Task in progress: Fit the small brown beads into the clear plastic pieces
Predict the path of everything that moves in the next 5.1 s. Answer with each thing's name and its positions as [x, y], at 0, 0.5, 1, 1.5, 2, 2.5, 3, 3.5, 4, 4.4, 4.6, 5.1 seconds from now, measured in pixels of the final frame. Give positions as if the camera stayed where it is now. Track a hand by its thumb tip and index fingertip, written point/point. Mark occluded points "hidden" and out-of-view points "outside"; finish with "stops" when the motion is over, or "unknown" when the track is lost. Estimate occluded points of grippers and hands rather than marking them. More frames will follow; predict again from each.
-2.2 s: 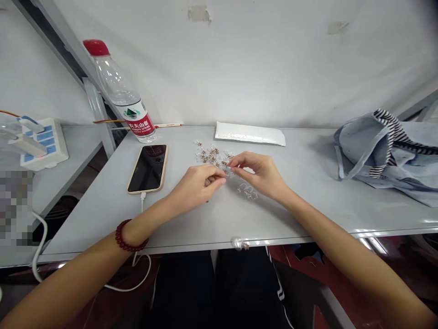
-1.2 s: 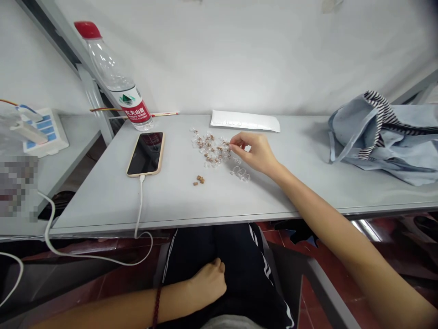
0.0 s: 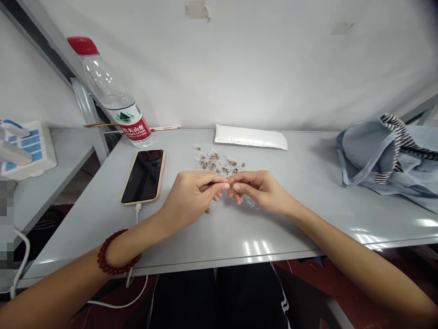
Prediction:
brown bead in clear plastic: hidden [244, 165] [244, 165] [244, 165] [245, 170] [237, 170] [225, 191] [226, 197] hidden hidden hidden hidden
left hand: [225, 185]/[229, 188] [207, 200]/[208, 209] [208, 215]/[212, 214] [214, 193]/[211, 198] [217, 187]/[214, 193] [221, 189]/[222, 194] [232, 196]/[227, 199] [222, 194]/[222, 204] [205, 195]/[207, 197] [211, 187]/[214, 188] [212, 188]/[214, 190] [215, 195]/[214, 198]
right hand: [233, 187]/[225, 192] [244, 183]/[238, 188] [249, 180]/[245, 181] [252, 167]/[243, 163] [246, 172]/[240, 169] [244, 168]/[234, 163] [228, 181]/[229, 182] [229, 195]/[224, 198] [247, 175]/[244, 179] [227, 191]/[221, 187] [219, 199]/[215, 193] [221, 199]/[217, 197]

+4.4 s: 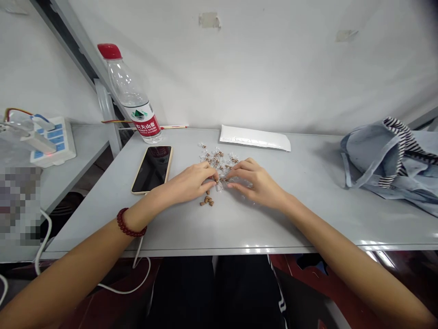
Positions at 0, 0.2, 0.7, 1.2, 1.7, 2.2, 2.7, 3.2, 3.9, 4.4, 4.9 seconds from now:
left hand: [215, 182]/[218, 183] [216, 183]/[218, 185] [218, 189]/[217, 192] [218, 188]/[217, 186] [222, 187]/[222, 188] [215, 188]/[214, 189] [220, 179]/[225, 174] [219, 178]/[219, 180] [218, 180]/[218, 184] [233, 176]/[235, 176] [231, 174]/[230, 178]
right hand: [229, 186]/[224, 182] [221, 193]/[218, 188] [224, 193]/[220, 191] [226, 195]/[226, 192] [228, 183]/[223, 187] [230, 186]/[225, 191] [231, 177]/[224, 177] [234, 181]/[228, 181] [235, 182]/[229, 183] [223, 186]/[216, 180] [228, 180]/[233, 193]

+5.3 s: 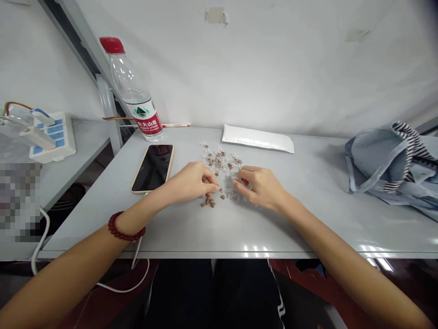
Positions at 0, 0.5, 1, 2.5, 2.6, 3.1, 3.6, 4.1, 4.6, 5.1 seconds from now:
small brown bead: [222, 196] [222, 196] [222, 196] [212, 192] [213, 190] hidden hidden hidden hidden hidden
left hand: [222, 187]/[219, 192] [220, 175]/[213, 175] [213, 182]/[212, 187] [208, 191]/[212, 193] [209, 192]/[215, 194] [211, 194]/[213, 196] [221, 182]/[218, 190] [225, 177]/[217, 191] [216, 188]/[217, 188] [224, 174]/[224, 174]
right hand: [234, 181]/[242, 189] [232, 165]/[225, 163] [223, 172]/[216, 177] [218, 194]/[215, 194] [215, 199]/[214, 197] [218, 200]/[212, 198] [225, 189]/[216, 183] [224, 180]/[219, 184] [239, 172]/[235, 175] [232, 175]/[228, 171]

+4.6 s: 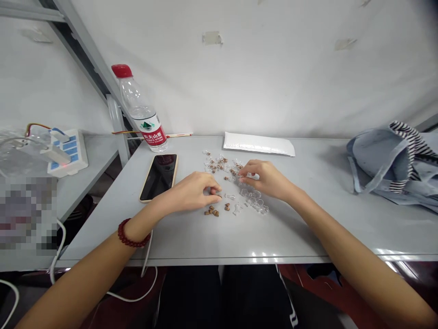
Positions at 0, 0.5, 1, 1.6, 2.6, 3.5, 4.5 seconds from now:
clear plastic piece: hidden hidden hidden hidden [246, 175] [235, 187] hidden
left hand: [220, 194]/[220, 195] [227, 181]/[227, 180] [226, 183]/[223, 188] [222, 192]/[219, 198] [217, 184]/[220, 184] [230, 189]/[228, 196] [220, 188]/[217, 192]
right hand: [241, 178]/[238, 181] [234, 181]/[231, 177] [229, 185]/[228, 191] [231, 190]/[225, 195] [251, 176]/[248, 174] [239, 190]/[236, 189] [257, 189]/[250, 188]

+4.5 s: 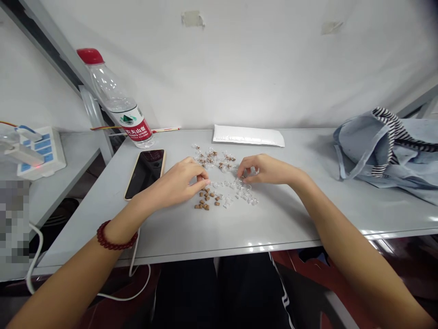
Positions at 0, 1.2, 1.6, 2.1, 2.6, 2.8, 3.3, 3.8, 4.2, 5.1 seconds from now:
clear plastic piece: hidden hidden hidden hidden [231, 162] [233, 166] [220, 176] [226, 170] hidden hidden
left hand: [209, 182]/[206, 186] [225, 180]/[221, 193] [218, 184]/[215, 194] [207, 186]/[211, 188] [205, 180]/[209, 181] [207, 181]/[210, 183] [219, 177]/[211, 191] [216, 190]/[213, 192] [209, 177]/[208, 182] [211, 182]/[202, 195]
right hand: [247, 181]/[240, 180] [219, 183]/[224, 185] [222, 186]/[225, 188] [232, 178]/[232, 177] [237, 166]/[229, 167] [235, 170]/[230, 169] [225, 179]/[218, 181] [230, 172]/[226, 178] [229, 166]/[227, 166] [227, 165]/[225, 171]

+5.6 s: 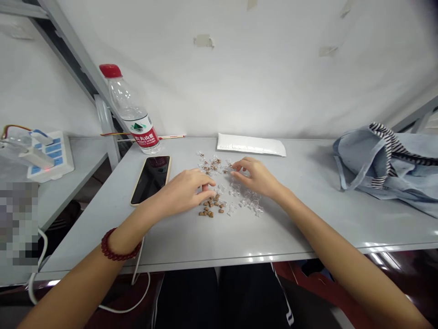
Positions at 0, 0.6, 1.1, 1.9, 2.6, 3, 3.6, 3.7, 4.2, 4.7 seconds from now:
clear plastic piece: hidden hidden hidden hidden hidden [229, 163] [229, 163] [229, 163] [224, 172] [222, 186]
left hand: [216, 191]/[216, 189] [221, 181]/[219, 183] [218, 195]/[210, 200] [216, 186]/[211, 187] [221, 185]/[213, 199] [212, 195]/[208, 198] [212, 185]/[209, 188] [213, 186]/[211, 189] [224, 186]/[223, 183] [224, 191]/[217, 206]
right hand: [233, 173]/[231, 172] [228, 179]/[222, 179] [234, 177]/[231, 181] [232, 174]/[225, 175] [230, 177]/[224, 180] [242, 177]/[235, 180] [238, 167]/[231, 168] [240, 168]/[232, 168] [232, 172]/[226, 171] [230, 181]/[225, 182]

